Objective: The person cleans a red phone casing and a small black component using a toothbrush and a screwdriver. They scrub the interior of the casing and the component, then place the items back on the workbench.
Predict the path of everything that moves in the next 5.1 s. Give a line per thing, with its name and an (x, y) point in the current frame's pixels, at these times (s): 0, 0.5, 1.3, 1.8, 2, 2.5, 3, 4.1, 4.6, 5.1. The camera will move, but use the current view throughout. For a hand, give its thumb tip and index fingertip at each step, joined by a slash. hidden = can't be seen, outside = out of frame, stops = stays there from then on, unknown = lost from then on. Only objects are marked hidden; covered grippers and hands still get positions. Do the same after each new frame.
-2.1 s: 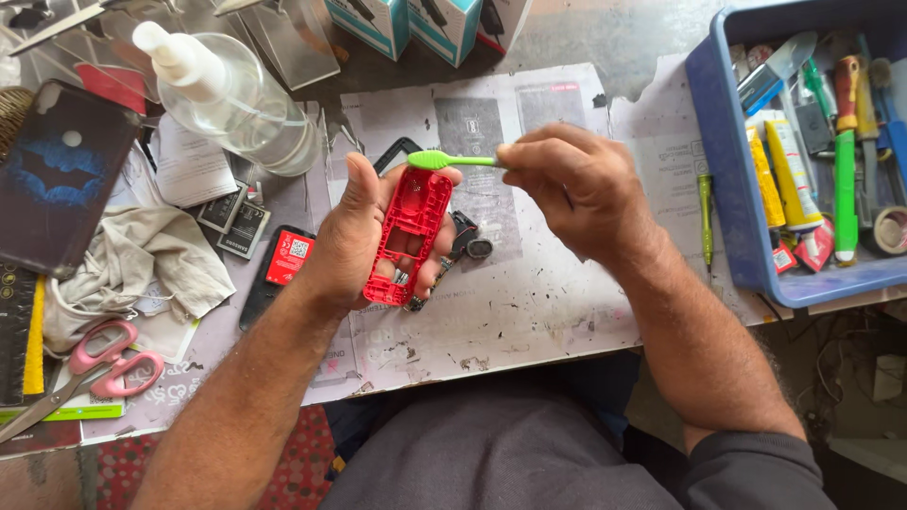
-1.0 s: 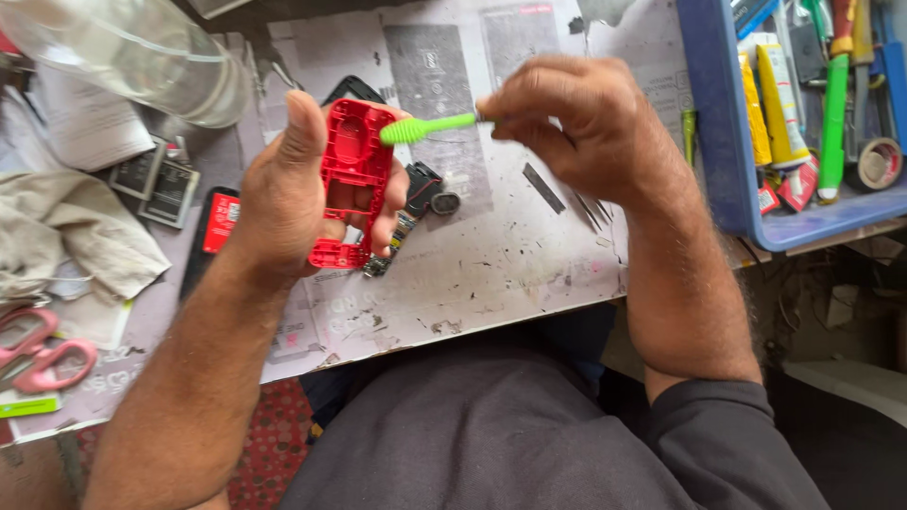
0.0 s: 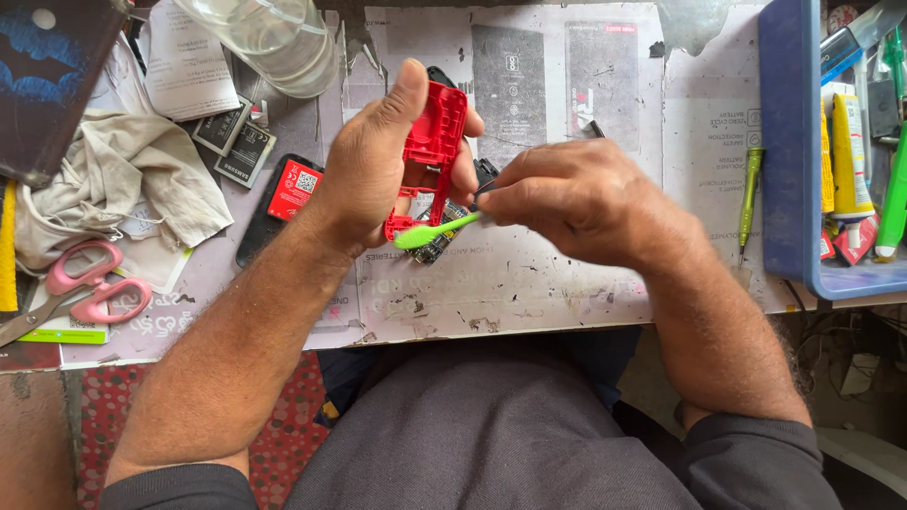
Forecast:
red phone casing: (429, 159) (434, 157) (427, 158) (431, 174) (431, 169) (428, 175) (432, 203) (441, 205) (458, 212) (432, 123)
green and purple toothbrush: (476, 217) (504, 212) (566, 156) (628, 52) (546, 100) (529, 115) (535, 141) (630, 44) (568, 107) (613, 48)
left hand: (400, 64)/(474, 127) (388, 64)/(476, 129) (392, 63)/(468, 127) (394, 66)/(482, 138) (391, 59)/(482, 130) (369, 52)/(482, 133) (427, 85)/(497, 186) (429, 87)/(497, 180) (524, 205)/(489, 177) (436, 148)/(484, 54)
right hand: (502, 213)/(490, 207) (515, 198)/(509, 196) (555, 164)/(549, 158) (615, 71)/(622, 64) (561, 114)/(565, 101) (547, 127)/(545, 113) (552, 129)/(553, 130) (629, 51)/(627, 46) (510, 154)/(509, 121) (598, 71)/(591, 40)

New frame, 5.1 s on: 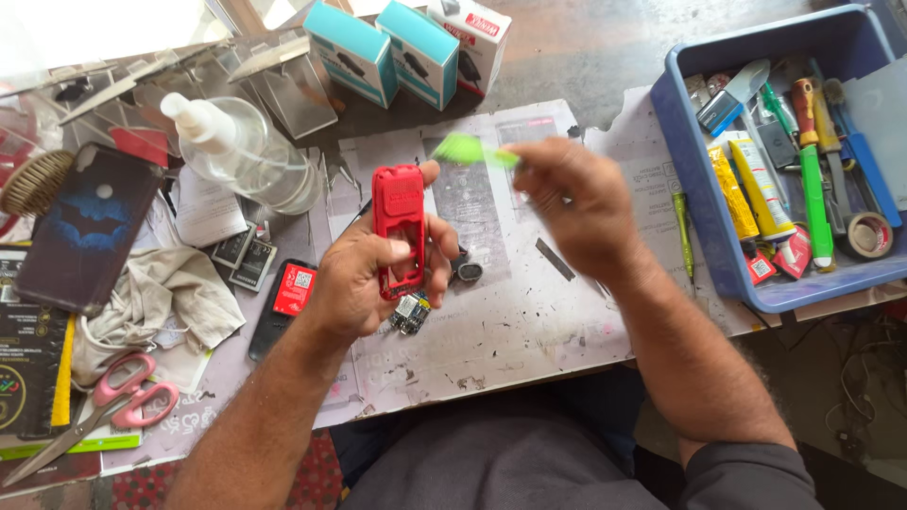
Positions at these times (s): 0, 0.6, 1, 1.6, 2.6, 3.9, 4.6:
red phone casing: (400, 229) (392, 233) (388, 241) (544, 335) (517, 322) stops
green and purple toothbrush: (513, 160) (485, 177) (557, 119) hidden (553, 191) (520, 220) (515, 216)
phone circuit board with black speaker: (428, 290) (428, 290) (428, 290) (428, 290) (443, 270) (450, 267) (453, 266)
left hand: (397, 250)/(426, 177) (380, 254)/(437, 196) (359, 268)/(437, 196) (555, 343)/(534, 308) (458, 270)/(448, 256) (460, 275)/(447, 257) (460, 274)/(444, 264)
right hand: (507, 176)/(495, 158) (499, 183)/(493, 173) (560, 141)/(560, 125) (560, 141)/(565, 140) (554, 205)/(555, 195) (522, 225)/(518, 213) (512, 215)/(509, 217)

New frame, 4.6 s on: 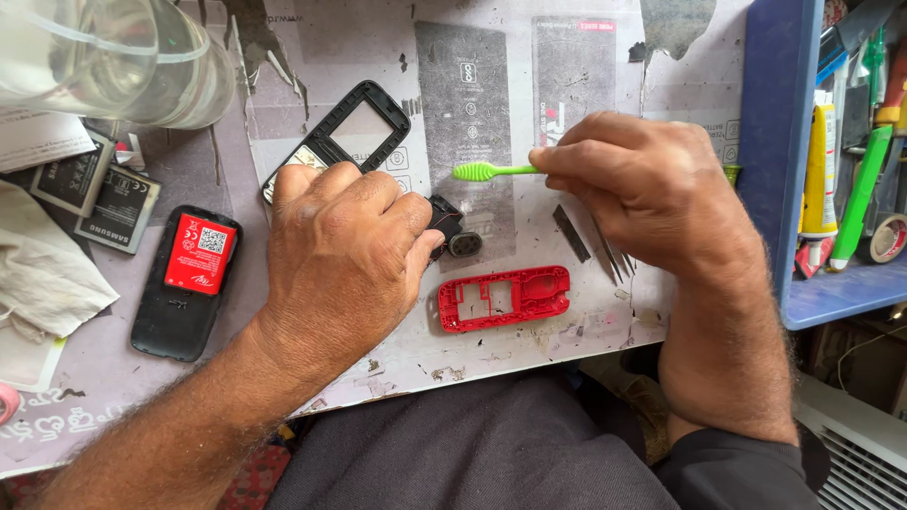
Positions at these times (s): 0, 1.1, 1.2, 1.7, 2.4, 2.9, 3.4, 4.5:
green and purple toothbrush: (536, 169) (516, 196) (533, 174) (510, 204) (575, 250) (557, 253) (636, 187) (656, 173)
phone circuit board with black speaker: (429, 227) (433, 232) (433, 229) (435, 235) (428, 243) (430, 258) stops
left hand: (440, 242)/(419, 229) (444, 246)/(417, 231) (444, 244)/(418, 232) (446, 245)/(415, 232) (437, 245)/(423, 240) (454, 269)/(450, 237) (455, 262)/(444, 235) (461, 263)/(459, 237)
right hand: (532, 168)/(526, 168) (526, 186)/(522, 176) (529, 185)/(525, 172) (519, 198)/(515, 181) (574, 250)/(575, 235) (555, 253)/(554, 237) (633, 193)/(650, 184) (522, 238)/(531, 215)

